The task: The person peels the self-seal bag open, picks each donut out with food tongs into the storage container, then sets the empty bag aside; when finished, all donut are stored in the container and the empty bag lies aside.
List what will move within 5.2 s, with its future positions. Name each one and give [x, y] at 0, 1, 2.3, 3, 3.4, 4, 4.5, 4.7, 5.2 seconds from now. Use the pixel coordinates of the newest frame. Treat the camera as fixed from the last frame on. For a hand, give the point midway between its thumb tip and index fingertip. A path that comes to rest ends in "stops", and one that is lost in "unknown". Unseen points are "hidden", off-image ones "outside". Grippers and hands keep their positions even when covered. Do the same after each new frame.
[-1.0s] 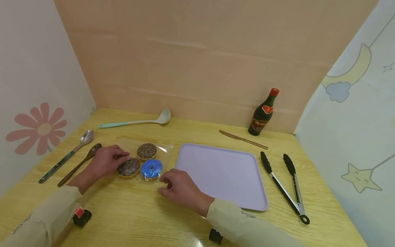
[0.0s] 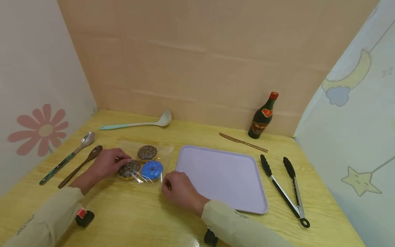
right hand: [165, 190] [165, 176] [176, 169] [170, 161] [170, 161] [173, 162] [178, 161] [175, 156] [172, 157]

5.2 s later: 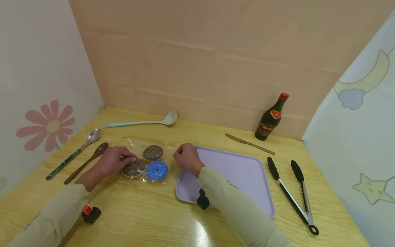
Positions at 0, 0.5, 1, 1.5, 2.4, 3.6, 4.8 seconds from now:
right hand: [177, 157] [184, 156] [185, 157] [179, 154] [179, 164] [182, 177] [297, 195]

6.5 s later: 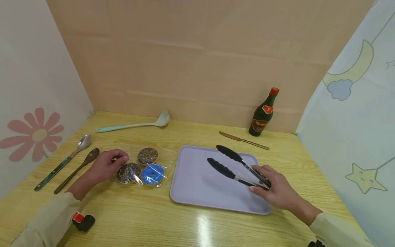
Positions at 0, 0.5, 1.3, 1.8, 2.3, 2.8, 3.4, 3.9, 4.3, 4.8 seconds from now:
blue frosted donut: [152, 174] [152, 174] [152, 174] [152, 174] [152, 174] [156, 175] [156, 176] [156, 176] [157, 174] [178, 161]
black-tipped metal food tongs: [243, 172] [210, 177] [202, 176] [202, 174] [202, 174] [195, 177] [192, 177] [193, 177] [194, 178] [213, 169]
right hand: [255, 179] [221, 181] [211, 179] [210, 176] [211, 177] [204, 178] [201, 179] [200, 179] [202, 180] [224, 173]

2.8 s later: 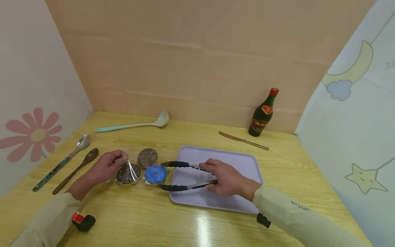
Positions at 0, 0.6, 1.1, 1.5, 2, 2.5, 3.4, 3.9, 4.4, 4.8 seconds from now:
blue frosted donut: [156, 175] [156, 177] [156, 177] [157, 175] [178, 162] [196, 160] stops
black-tipped metal food tongs: [195, 177] [193, 177] [193, 177] [194, 178] [213, 170] [227, 171] [198, 178] [187, 176] [179, 176] [178, 174]
right hand: [204, 178] [201, 180] [200, 179] [202, 181] [224, 173] [237, 175] [207, 183] [196, 180] [186, 179] [184, 177]

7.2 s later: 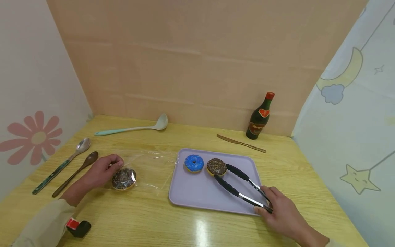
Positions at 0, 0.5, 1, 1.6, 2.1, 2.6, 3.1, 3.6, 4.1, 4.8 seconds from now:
chocolate sprinkled donut: [124, 179] [124, 179] [124, 179] [124, 179] [124, 179] [124, 179] [127, 181] [154, 172] [193, 174] [245, 169]
black-tipped metal food tongs: [248, 191] [249, 183] [199, 186] [180, 182] [171, 183] [167, 183] [169, 184] [193, 185] [230, 195] [278, 194]
right hand: [261, 201] [258, 190] [211, 191] [189, 185] [181, 185] [175, 185] [179, 186] [206, 190] [244, 204] [293, 208]

